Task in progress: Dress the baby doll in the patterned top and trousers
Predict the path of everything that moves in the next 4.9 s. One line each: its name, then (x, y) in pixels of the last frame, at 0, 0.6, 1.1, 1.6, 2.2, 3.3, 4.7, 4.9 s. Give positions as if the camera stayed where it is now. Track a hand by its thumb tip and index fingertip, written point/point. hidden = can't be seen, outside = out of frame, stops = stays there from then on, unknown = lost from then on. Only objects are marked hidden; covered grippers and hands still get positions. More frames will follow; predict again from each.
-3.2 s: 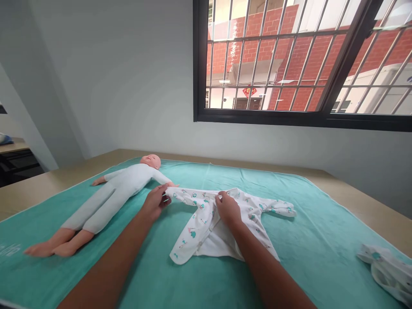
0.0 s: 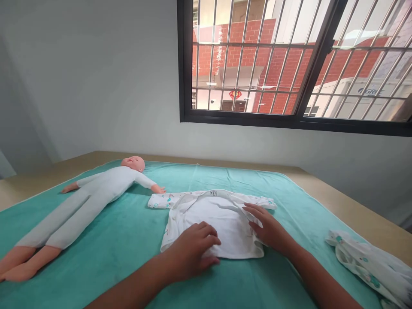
left hand: (215, 260)/(218, 246) (214, 244)/(212, 251) (213, 256)/(210, 262) (210, 245)/(209, 253) (191, 226)/(195, 222) (180, 240)/(171, 243) (208, 253)/(215, 232) (208, 257)/(216, 234)
right hand: (249, 224)/(243, 213) (257, 246)/(258, 253) (254, 248)/(253, 256) (243, 240)/(239, 245) (240, 249)/(235, 256) (239, 248)/(236, 256) (248, 237)/(265, 247) (252, 244)/(270, 253)

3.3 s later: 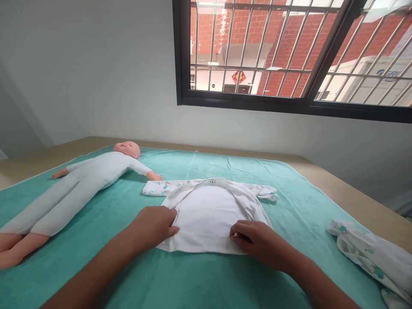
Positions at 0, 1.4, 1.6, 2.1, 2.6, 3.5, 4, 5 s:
left hand: (176, 228)/(166, 231) (205, 242)/(213, 220) (205, 245)/(214, 222) stops
right hand: (238, 237)/(234, 244) (248, 225)/(265, 236) (252, 232)/(270, 241) (250, 216)/(260, 228) (225, 240)/(221, 213) unknown

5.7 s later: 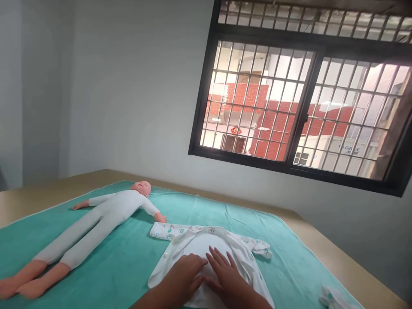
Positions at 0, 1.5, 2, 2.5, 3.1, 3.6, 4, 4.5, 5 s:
white patterned baby top: (209, 257) (209, 257) (209, 257) (209, 257) (209, 257) (189, 242) (204, 242) (196, 247) (184, 253)
baby doll with white cloth body: (116, 210) (116, 210) (120, 202) (197, 243) (216, 248) (216, 239) (214, 240) (215, 244) (216, 252)
left hand: (201, 277)/(207, 265) (80, 219)/(83, 218) (99, 203)/(111, 198) (179, 276)/(168, 253) unknown
right hand: (204, 278)/(204, 254) (163, 196)/(166, 197) (144, 188)/(138, 194) (214, 208)/(209, 203) (230, 226)/(226, 220) (230, 226)/(231, 211) (185, 248)/(185, 232) (184, 243)/(192, 235) (197, 226)/(200, 225)

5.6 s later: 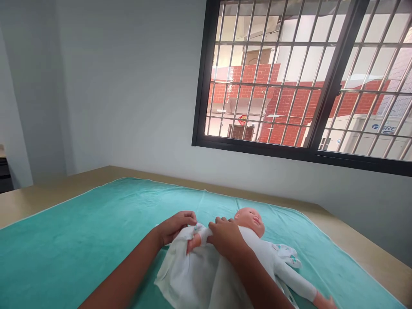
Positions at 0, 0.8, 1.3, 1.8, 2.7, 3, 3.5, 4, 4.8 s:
white patterned baby top: (190, 266) (197, 271) (206, 281) (210, 279) (215, 290) (207, 284) (204, 259) (215, 292) (210, 291)
baby doll with white cloth body: (235, 270) (234, 267) (239, 261) (233, 263) (220, 267) (221, 266) (220, 264) (222, 267) (221, 269)
left hand: (197, 225)/(194, 225) (218, 229)/(210, 231) (213, 231)/(210, 227) (213, 227)/(211, 224) (206, 251)/(206, 250) (208, 263)/(193, 263) (206, 226)/(207, 226) (222, 261)/(226, 266) (230, 267)/(221, 275)
right hand: (209, 239)/(212, 234) (218, 235)/(214, 232) (261, 228)/(274, 250) unknown

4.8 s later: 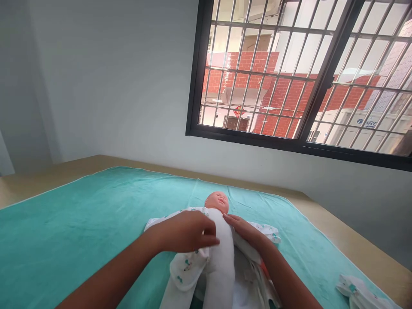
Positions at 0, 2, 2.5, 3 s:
white patterned baby top: (194, 249) (197, 236) (199, 232) (200, 236)
left hand: (217, 240)/(210, 248) (179, 263)/(176, 272) (181, 270)/(184, 275) outside
right hand: (226, 216)/(219, 220) (225, 215)/(219, 220) (226, 215)/(219, 220) (229, 216)/(226, 225)

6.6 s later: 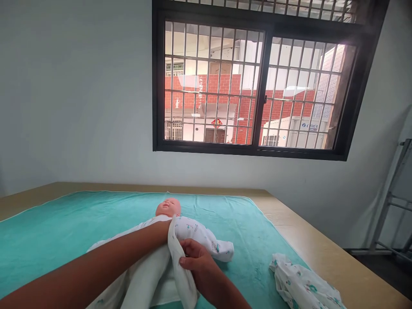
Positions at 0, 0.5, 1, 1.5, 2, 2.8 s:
white patterned baby top: (185, 245) (181, 245) (171, 254) (167, 254) (162, 255) (153, 252)
right hand: (181, 263)/(178, 249) (184, 259)/(183, 254) (167, 276)/(167, 268) (160, 292)/(160, 256) outside/(130, 298) (152, 295)/(142, 290)

